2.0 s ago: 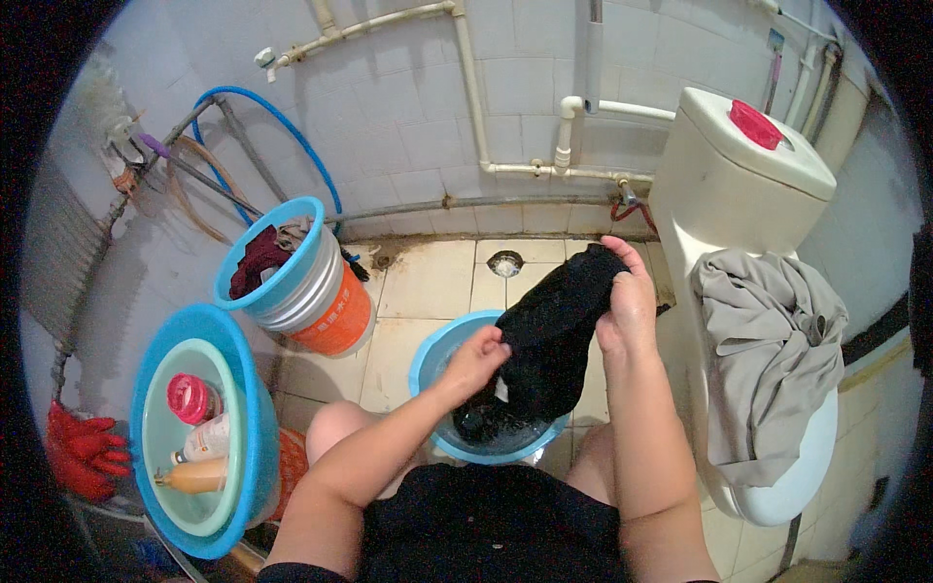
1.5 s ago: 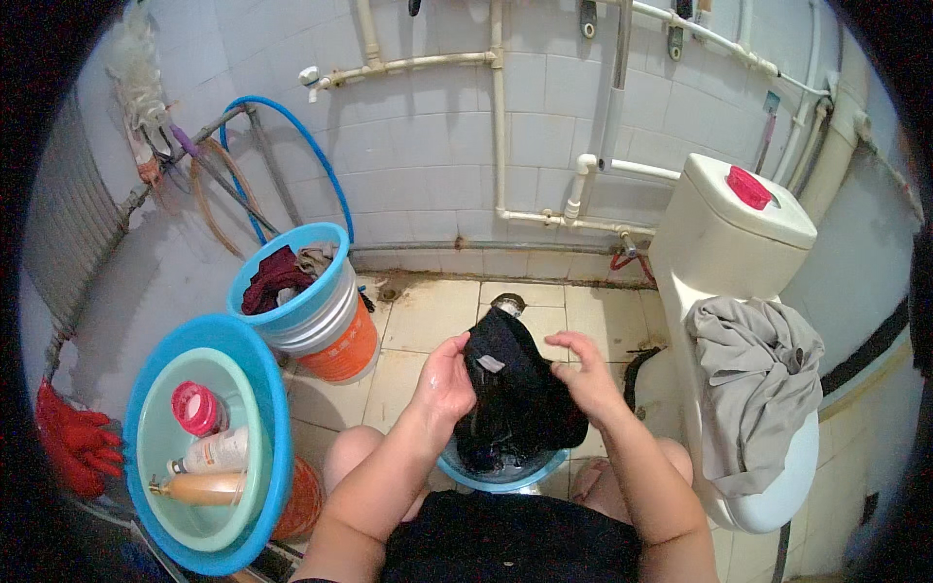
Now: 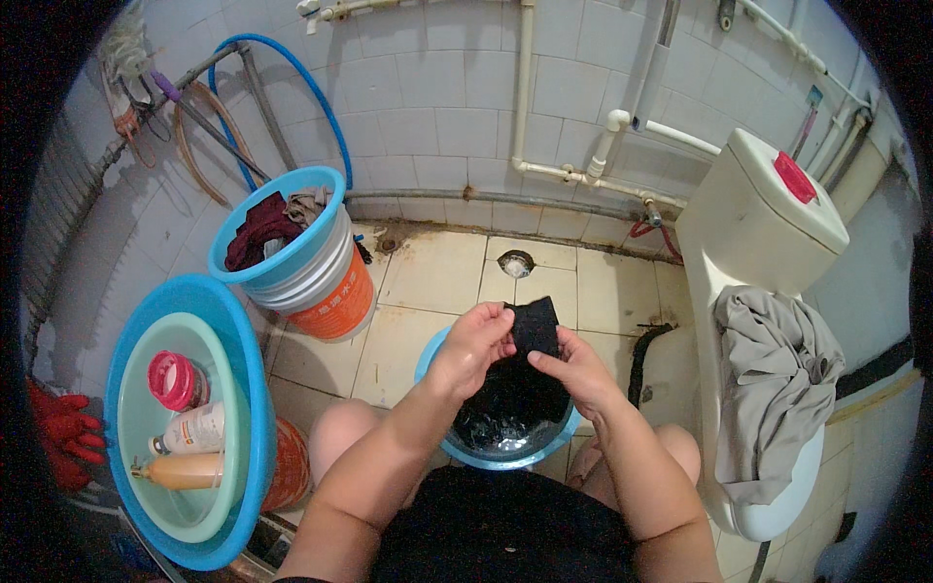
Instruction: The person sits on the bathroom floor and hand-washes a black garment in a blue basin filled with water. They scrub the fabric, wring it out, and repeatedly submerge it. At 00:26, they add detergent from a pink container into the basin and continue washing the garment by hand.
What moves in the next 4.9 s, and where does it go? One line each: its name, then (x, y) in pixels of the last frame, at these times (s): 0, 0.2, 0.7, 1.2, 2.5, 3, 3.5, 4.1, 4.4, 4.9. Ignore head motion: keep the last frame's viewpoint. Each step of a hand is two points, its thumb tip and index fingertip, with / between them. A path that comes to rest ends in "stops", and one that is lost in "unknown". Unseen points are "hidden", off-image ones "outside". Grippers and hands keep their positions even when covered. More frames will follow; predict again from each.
black garment: (516, 376) (507, 370) (514, 394) (503, 364) (513, 395) (532, 399) (500, 339) (475, 365) (446, 346) (433, 338)
left hand: (512, 317)/(514, 317) (484, 314)/(490, 299) (538, 371)/(534, 304) (495, 305)/(503, 291) (536, 374)/(544, 317) (545, 367)/(547, 315) (412, 259)/(436, 253) (430, 296)/(466, 301) (385, 263)/(416, 259) (355, 254)/(377, 244)
right hand: (531, 353)/(529, 333) (519, 361)/(515, 346) (536, 347)/(529, 337) (528, 372)/(537, 328) (568, 340)/(564, 328) (570, 336)/(571, 326) (623, 327)/(615, 319) (527, 388)/(522, 311) (494, 423)/(497, 356) (487, 423)/(486, 360)

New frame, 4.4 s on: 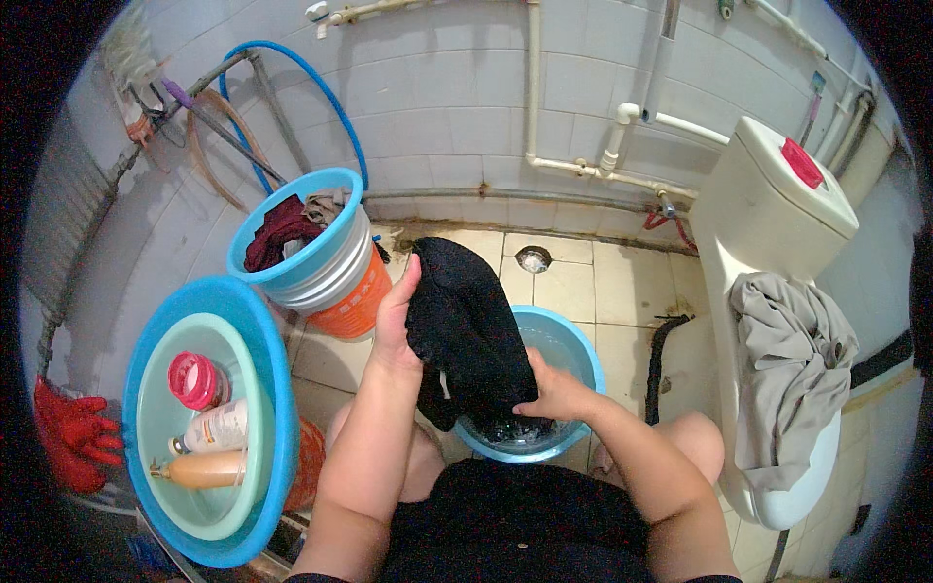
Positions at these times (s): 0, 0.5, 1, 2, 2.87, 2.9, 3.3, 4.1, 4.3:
black garment: (469, 338) (456, 331) (529, 323) (558, 361) (514, 372) (520, 368) (512, 328) (521, 341) (509, 349)
left hand: (408, 257)/(439, 252) (378, 250)/(400, 239) (423, 255)/(436, 251) (544, 344)/(535, 337) (503, 350)/(501, 341) (504, 347)/(501, 338) (489, 303)/(485, 294) (486, 306)/(482, 299) (473, 308)/(469, 306)
right hand: (517, 415)/(519, 348) (510, 414)/(508, 353) (660, 272)/(644, 266) (627, 303)/(633, 263) (534, 411)/(534, 375) (536, 406)/(538, 372) (546, 368)/(553, 364) (575, 351)/(587, 338) (563, 344)/(578, 333)

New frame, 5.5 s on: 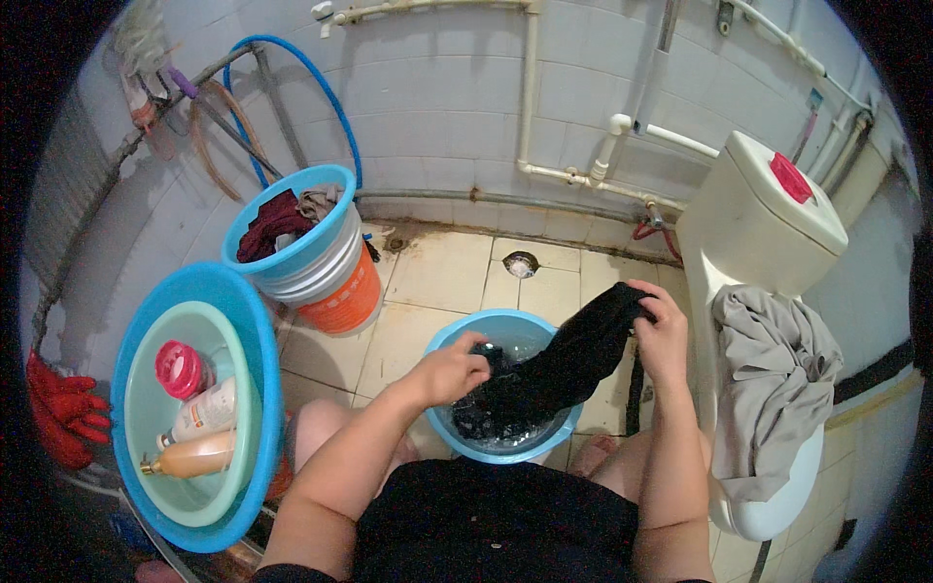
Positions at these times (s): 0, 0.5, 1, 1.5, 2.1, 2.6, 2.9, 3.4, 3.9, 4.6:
black garment: (551, 373) (563, 359) (569, 356) (545, 348) (551, 351) (550, 360) (536, 355) (525, 379) (512, 388) (547, 362)
left hand: (485, 381)/(483, 377) (566, 428)/(560, 368) (552, 372)/(546, 345) (466, 272)/(464, 258) (510, 301)/(524, 291) (550, 292)/(560, 298) (520, 265)/(548, 272) (522, 275)/(540, 277) (515, 278)/(542, 283) (544, 353)/(545, 322)
right hand: (643, 319)/(635, 304) (636, 301)/(631, 286) (636, 307)/(630, 288) (639, 302)/(648, 289) (644, 287)/(639, 280) (603, 313)/(607, 306) (582, 318)/(584, 289) (528, 319)/(542, 276) (514, 316)/(523, 273) (610, 291)/(615, 267)

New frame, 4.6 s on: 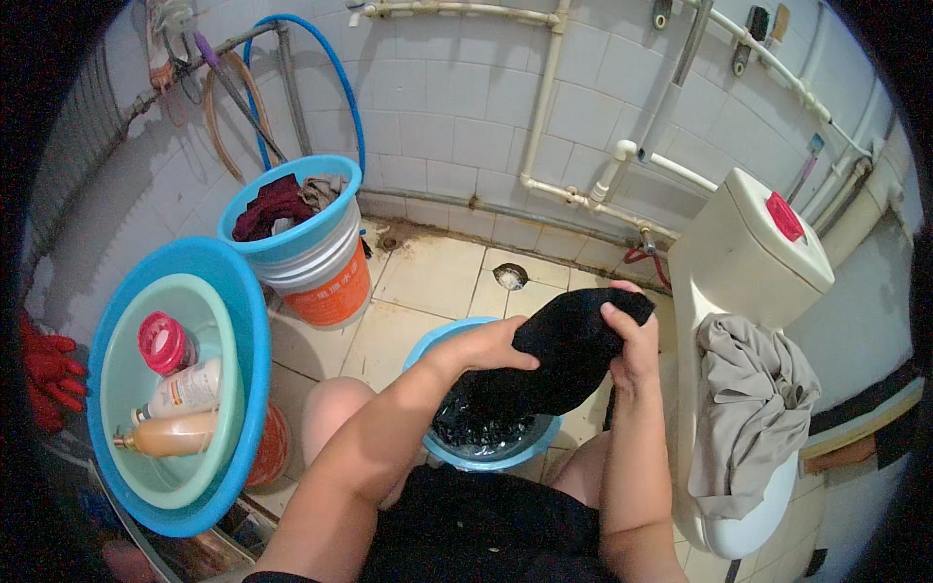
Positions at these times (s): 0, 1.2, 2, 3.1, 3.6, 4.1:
black garment: (536, 372) (504, 402) (516, 375) (522, 356) (500, 317) (505, 318)
left hand: (534, 364)/(537, 334) (518, 297)/(538, 306) (490, 273)/(504, 303) (553, 321)/(548, 289) (500, 260)/(509, 254) (526, 284)/(538, 270)
right hand: (606, 308)/(612, 286) (504, 339)/(527, 329) (538, 326)/(546, 312) (532, 348)/(576, 260) (468, 360)/(489, 314) (495, 338)/(505, 310)

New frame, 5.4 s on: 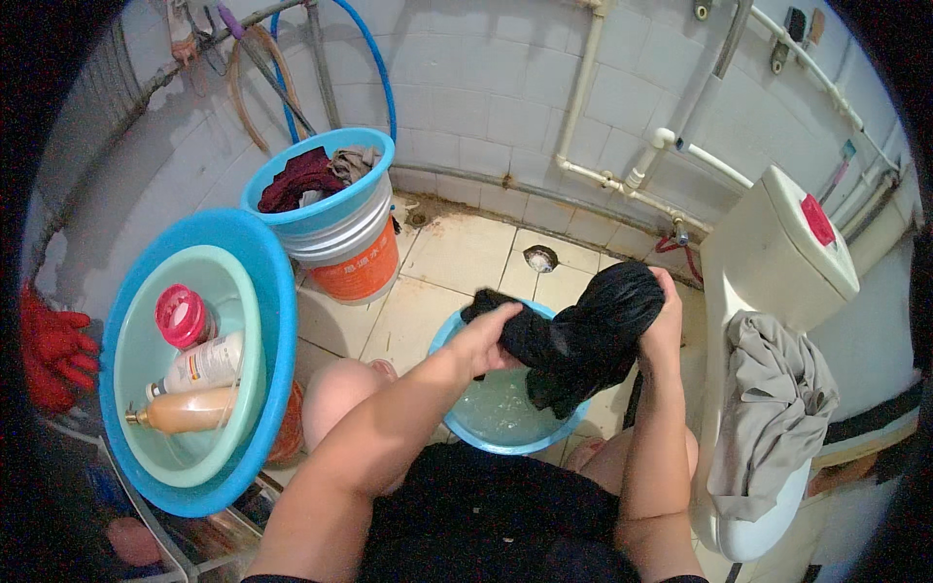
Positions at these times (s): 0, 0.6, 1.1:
black garment: (580, 340) (551, 368) (518, 350)
left hand: (519, 305)/(532, 319) (554, 353)/(560, 277) (529, 302)/(532, 263)
right hand: (626, 289)/(632, 270) (570, 355)/(564, 303) (547, 369)/(548, 334)

